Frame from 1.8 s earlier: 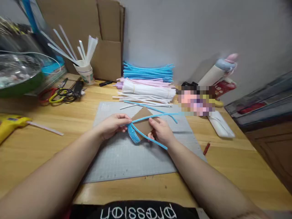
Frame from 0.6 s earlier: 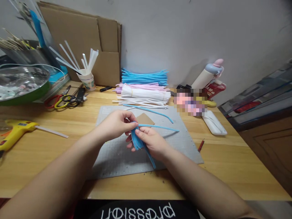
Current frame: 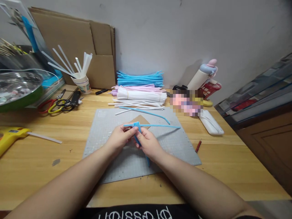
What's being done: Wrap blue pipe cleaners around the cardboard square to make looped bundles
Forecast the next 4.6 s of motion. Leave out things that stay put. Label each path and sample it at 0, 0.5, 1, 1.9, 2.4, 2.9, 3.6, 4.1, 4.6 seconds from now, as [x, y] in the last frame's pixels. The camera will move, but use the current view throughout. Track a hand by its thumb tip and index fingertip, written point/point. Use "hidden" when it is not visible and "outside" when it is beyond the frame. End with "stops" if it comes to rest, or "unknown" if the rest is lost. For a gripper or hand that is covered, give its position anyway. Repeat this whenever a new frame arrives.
looped blue pipe cleaner bundle: [138, 134] [135, 136] [134, 140] [135, 139] [136, 143] [135, 144] [138, 143] stops
left hand: [140, 128]/[139, 129] [136, 126]/[137, 127] [137, 126]/[136, 125] [138, 130]/[136, 128] [138, 129]/[136, 128] [138, 129]/[136, 131] [134, 135]/[140, 128] [136, 135]/[140, 129] [139, 133]/[137, 129]
right hand: [134, 129]/[133, 136] [136, 129]/[136, 128] [138, 127]/[139, 126] [141, 126]/[143, 125] [137, 130]/[139, 128] [134, 134]/[138, 127] [137, 131]/[139, 127] [138, 131]/[142, 130] [137, 131]/[141, 130]

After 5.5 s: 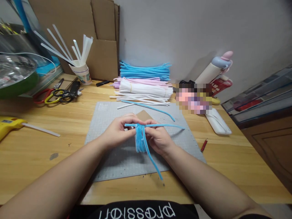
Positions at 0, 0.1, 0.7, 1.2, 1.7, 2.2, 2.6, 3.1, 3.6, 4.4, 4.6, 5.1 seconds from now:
looped blue pipe cleaner bundle: [141, 139] [141, 139] [142, 136] [142, 136] [137, 130] [134, 127] [132, 129] [139, 138] [139, 146] [138, 136] [144, 125] [143, 123]
left hand: [142, 129]/[146, 127] [141, 128]/[145, 126] [141, 129]/[144, 126] [141, 127]/[142, 126] [137, 125]/[138, 121] [135, 120]/[134, 117] [134, 120]/[134, 118] [140, 127]/[139, 124] [143, 131]/[137, 129] [141, 124]/[143, 125] [145, 129]/[142, 126] [144, 133]/[138, 132]
right hand: [142, 129]/[144, 126] [143, 128]/[144, 126] [145, 122]/[143, 126] [141, 126]/[141, 125] [135, 131]/[131, 129] [134, 131]/[127, 139] [134, 135]/[126, 140] [143, 123]/[141, 124] [140, 130]/[141, 129] [144, 125]/[142, 121] [152, 119]/[150, 115] [151, 116]/[150, 113]

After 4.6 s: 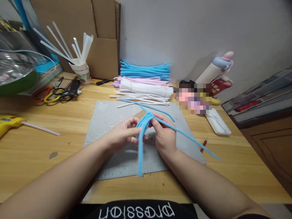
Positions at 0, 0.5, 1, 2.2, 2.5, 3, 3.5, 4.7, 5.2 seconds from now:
looped blue pipe cleaner bundle: [144, 125] [143, 123] [147, 125] [145, 126] [144, 127] [141, 132] [139, 132] [131, 126] [128, 120]
left hand: [145, 128]/[142, 126] [144, 133]/[138, 131] [147, 130]/[141, 131] [149, 136]/[147, 140] [149, 137]/[149, 139] [147, 129]/[148, 131] [142, 120]/[142, 122] [132, 113]/[128, 113] [125, 107]/[122, 108]
right hand: [152, 118]/[151, 115] [151, 116]/[150, 113] [152, 115]/[151, 112] [150, 118]/[150, 114] [150, 118]/[150, 115] [146, 121]/[145, 118] [143, 124]/[140, 120] [134, 131]/[128, 131] [138, 127]/[138, 126]

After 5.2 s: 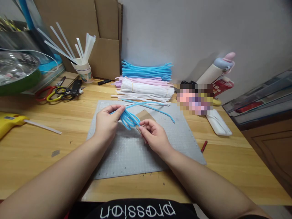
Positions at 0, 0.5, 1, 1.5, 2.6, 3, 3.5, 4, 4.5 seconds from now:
looped blue pipe cleaner bundle: [130, 119] [130, 119] [129, 120] [128, 123] [138, 125] [143, 126] [145, 130] [127, 115] [133, 123]
left hand: [126, 106]/[124, 107] [127, 106]/[124, 107] [127, 106]/[125, 108] [129, 109]/[127, 110] [138, 124]/[141, 123] [142, 131]/[147, 131] [146, 145]/[154, 142] [123, 102]/[121, 103] [130, 109]/[128, 110]
right hand: [140, 127]/[139, 126] [142, 125]/[141, 123] [141, 127]/[139, 127] [140, 130]/[135, 131] [142, 123]/[138, 127] [140, 129]/[140, 124] [139, 129]/[138, 127] [148, 117]/[148, 122] [140, 127]/[144, 114]

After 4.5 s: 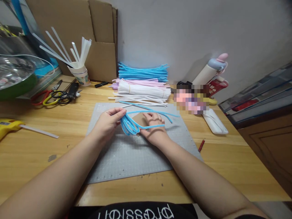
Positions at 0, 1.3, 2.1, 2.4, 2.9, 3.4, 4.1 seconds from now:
looped blue pipe cleaner bundle: [130, 125] [143, 129] [141, 135] [139, 137] stops
left hand: [127, 111]/[125, 112] [133, 121]/[133, 119] [146, 138]/[144, 137] [144, 135]/[141, 140] [140, 129]/[139, 131] [143, 135]/[136, 142] [131, 123]/[134, 120]
right hand: [138, 129]/[142, 115] [134, 128]/[131, 126] [128, 142]/[128, 143] [127, 143]/[125, 139] [131, 134]/[127, 134] [128, 137]/[122, 134] [134, 131]/[132, 134]

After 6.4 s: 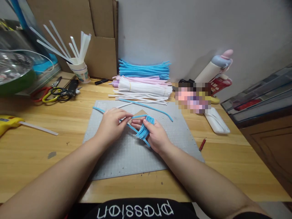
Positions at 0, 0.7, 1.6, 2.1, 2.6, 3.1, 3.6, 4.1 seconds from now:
looped blue pipe cleaner bundle: [145, 129] [145, 127] [145, 129] [148, 126] [137, 119] [127, 148] [99, 156] [114, 157]
single bent blue pipe cleaner: [150, 108] [150, 108] [150, 108] [150, 108] [150, 108] [149, 108] [145, 112] [154, 118]
left hand: [130, 117]/[133, 116] [131, 115]/[126, 117] [138, 121]/[131, 118] [143, 125]/[139, 128] [130, 108]/[128, 107] [131, 140]/[133, 141] [108, 146]/[109, 148] [122, 147]/[123, 147]
right hand: [143, 119]/[141, 120] [145, 117]/[145, 117] [143, 119]/[143, 119] [147, 117]/[149, 116] [151, 140]/[144, 108] [170, 122]/[165, 118] [167, 133]/[161, 134] [151, 136]/[148, 136]

